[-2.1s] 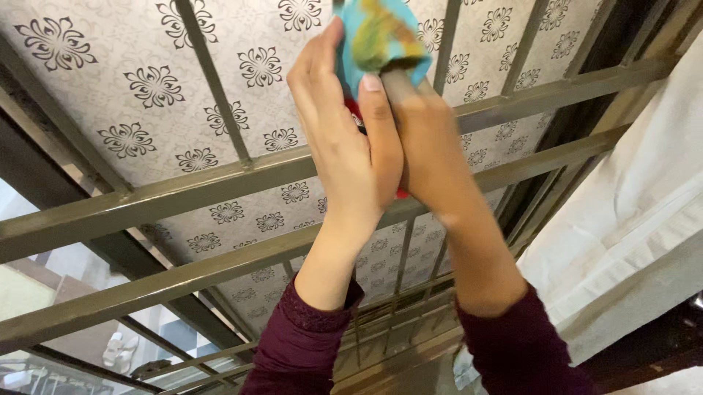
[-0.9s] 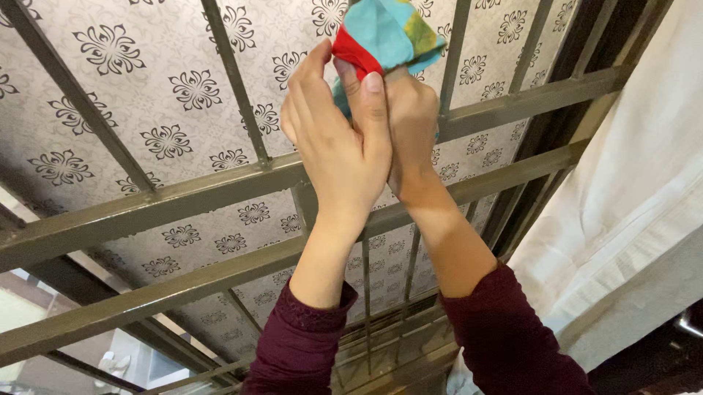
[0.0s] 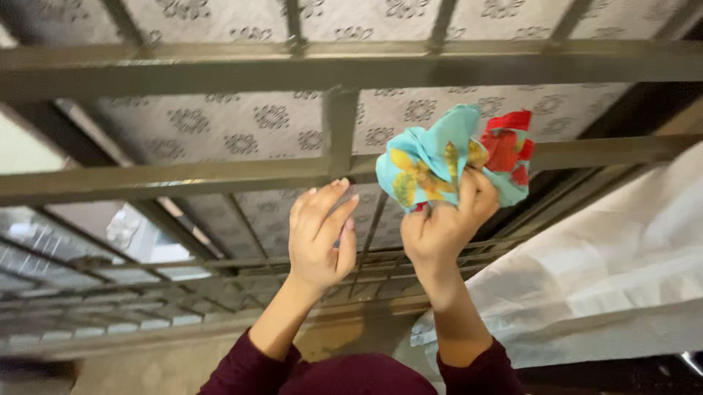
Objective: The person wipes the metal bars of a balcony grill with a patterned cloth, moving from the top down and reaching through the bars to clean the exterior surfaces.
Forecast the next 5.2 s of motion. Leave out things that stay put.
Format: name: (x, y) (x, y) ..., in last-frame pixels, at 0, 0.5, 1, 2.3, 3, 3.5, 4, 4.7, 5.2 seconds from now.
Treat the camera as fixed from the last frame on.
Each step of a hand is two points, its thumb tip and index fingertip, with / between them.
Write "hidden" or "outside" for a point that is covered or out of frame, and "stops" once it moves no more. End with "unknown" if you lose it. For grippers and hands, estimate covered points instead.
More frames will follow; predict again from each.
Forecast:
turquoise floral cloth with red trim: (450, 159) (338, 160) (318, 205) (258, 222) (170, 234) (229, 259) (172, 263) (144, 263) (47, 290)
left hand: (346, 221)/(352, 202) (276, 260)/(254, 237) (226, 268)/(203, 244) (223, 284)/(219, 270) (172, 313)/(166, 294) (176, 311)/(165, 292) (139, 322)/(118, 301) (128, 319)/(105, 302) (39, 339)/(38, 324)
right hand: (419, 199)/(422, 174) (300, 197)/(353, 158) (279, 230)/(287, 210) (241, 235)/(241, 214) (174, 243)/(155, 236) (216, 288)/(210, 273) (163, 290)/(150, 268) (144, 290)/(139, 279) (61, 319)/(34, 291)

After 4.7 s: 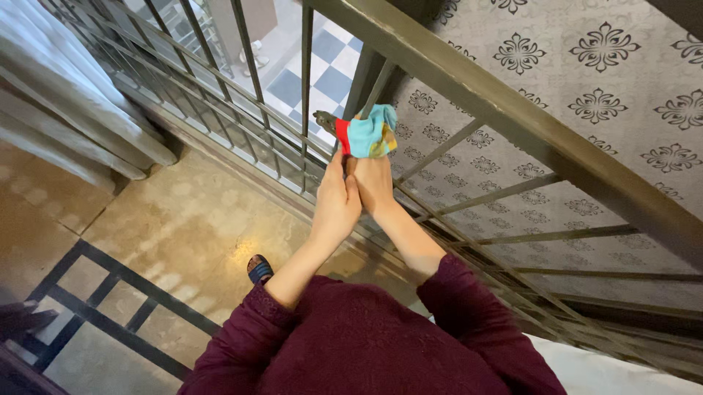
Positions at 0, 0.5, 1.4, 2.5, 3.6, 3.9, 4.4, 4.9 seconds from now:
turquoise floral cloth with red trim: (368, 134) (313, 107) (283, 60) outside outside outside outside outside
left hand: (349, 179)/(338, 150) (284, 146)/(284, 130) (168, 118)/(172, 98) outside/(10, 7) outside outside outside outside
right hand: (353, 158)/(352, 144) (302, 139)/(308, 102) (247, 62)/(262, 46) outside outside (46, 11)/outside outside outside

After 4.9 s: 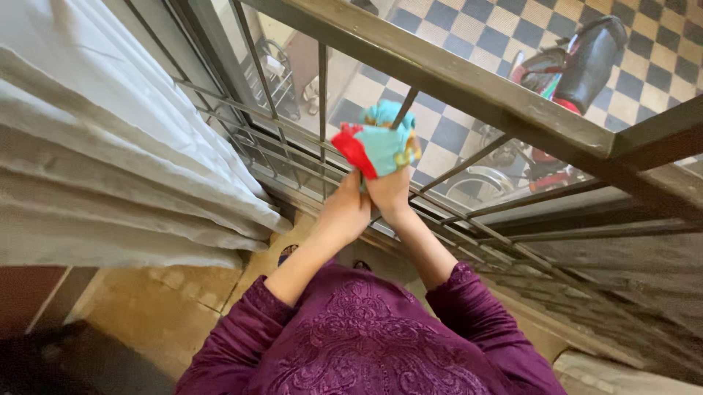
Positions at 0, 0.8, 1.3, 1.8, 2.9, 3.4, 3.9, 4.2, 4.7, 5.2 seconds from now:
turquoise floral cloth with red trim: (378, 143) (359, 162) (392, 109) (340, 151) (327, 161) stops
left hand: (361, 188)/(356, 169) (330, 191)/(330, 187) (320, 179)/(322, 169) (301, 178)/(295, 149) (301, 176)/(306, 158) stops
right hand: (359, 156)/(373, 133) (353, 175)/(359, 154) (375, 116)/(378, 101) (320, 162)/(330, 137) (310, 170)/(315, 145) (312, 172)/(316, 148) (315, 176)/(321, 156) (316, 176)/(319, 159) (314, 176)/(321, 156) (312, 178)/(317, 153)

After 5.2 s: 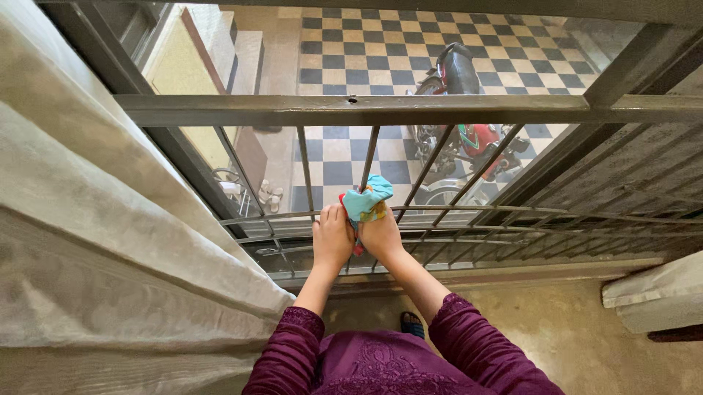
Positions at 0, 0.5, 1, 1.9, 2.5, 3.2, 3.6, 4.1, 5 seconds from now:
turquoise floral cloth with red trim: (366, 200) (366, 200) (367, 200) (371, 207) (332, 212) (321, 178) (394, 221) (446, 209) (482, 172)
left hand: (347, 223)/(344, 208) (347, 225)/(344, 209) (347, 224)/(343, 209) (347, 224)/(342, 205) (296, 217)/(294, 203) (289, 217)/(285, 205) (332, 222)/(337, 213) (400, 237)/(404, 213) (399, 242)/(396, 224)
right hand: (360, 216)/(356, 195) (360, 218)/(358, 193) (360, 216)/(359, 197) (359, 225)/(359, 204) (329, 219)/(325, 204) (315, 184)/(315, 163) (396, 233)/(401, 212) (441, 222)/(447, 206) (469, 182)/(478, 168)

